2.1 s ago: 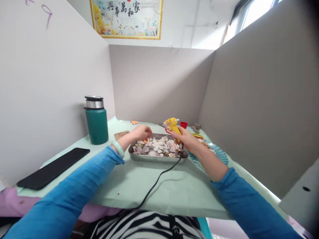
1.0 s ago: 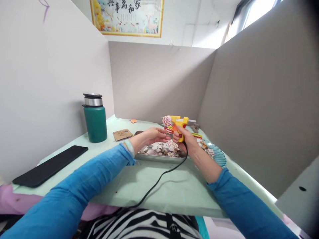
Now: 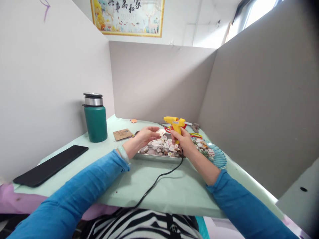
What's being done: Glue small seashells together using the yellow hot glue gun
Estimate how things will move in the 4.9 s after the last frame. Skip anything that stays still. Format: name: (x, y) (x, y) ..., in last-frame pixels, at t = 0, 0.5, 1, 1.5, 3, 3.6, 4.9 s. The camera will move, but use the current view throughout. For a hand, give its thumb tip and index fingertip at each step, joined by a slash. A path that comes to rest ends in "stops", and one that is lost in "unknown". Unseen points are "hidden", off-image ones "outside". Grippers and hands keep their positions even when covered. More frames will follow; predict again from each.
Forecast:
left hand: (161, 136)/(160, 129) (160, 141)/(163, 138) (161, 149)/(164, 147) (164, 141)/(164, 142) unknown

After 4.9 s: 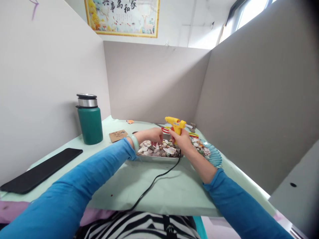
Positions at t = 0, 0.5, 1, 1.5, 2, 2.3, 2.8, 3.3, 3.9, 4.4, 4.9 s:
yellow hot glue gun: (176, 125) (171, 127) (170, 128) (173, 127) (172, 128) (172, 127) (171, 127) (167, 133) stops
small pale seashell: hidden (160, 138) (158, 138) (159, 135) (162, 137) (162, 137) (148, 132) stops
left hand: (160, 145)/(161, 145) (160, 141)/(161, 139) (160, 139)/(159, 139) (159, 138)/(156, 140) (163, 141)/(162, 140) (163, 139)/(161, 139) (150, 132)/(148, 133) stops
right hand: (169, 130)/(171, 131) (165, 133)/(166, 134) (164, 136)/(165, 135) (166, 133)/(168, 133) (164, 134)/(167, 133) (164, 134)/(166, 134) (165, 134)/(165, 134) (161, 138)/(162, 143) stops

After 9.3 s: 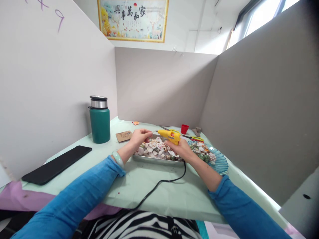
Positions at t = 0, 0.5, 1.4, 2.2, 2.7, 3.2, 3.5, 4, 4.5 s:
yellow hot glue gun: (171, 136) (170, 137) (170, 138) (168, 148) (166, 152) stops
right hand: (166, 142)/(168, 146) (165, 143)/(168, 146) (165, 143)/(168, 147) (165, 153)/(169, 150) (158, 145)/(155, 145) (159, 137)/(157, 138) (158, 136)/(158, 135) (160, 136)/(160, 132) (161, 132)/(159, 128)

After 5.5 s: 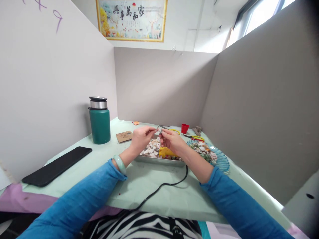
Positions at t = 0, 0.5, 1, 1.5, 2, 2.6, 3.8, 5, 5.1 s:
left hand: (156, 132)/(157, 132) (157, 134)/(158, 135) (156, 134)/(159, 134) (156, 134)/(160, 134) (157, 134)/(159, 128) (160, 134)/(156, 129) (160, 135)/(157, 132) (159, 138)/(160, 133) (160, 139)/(160, 134)

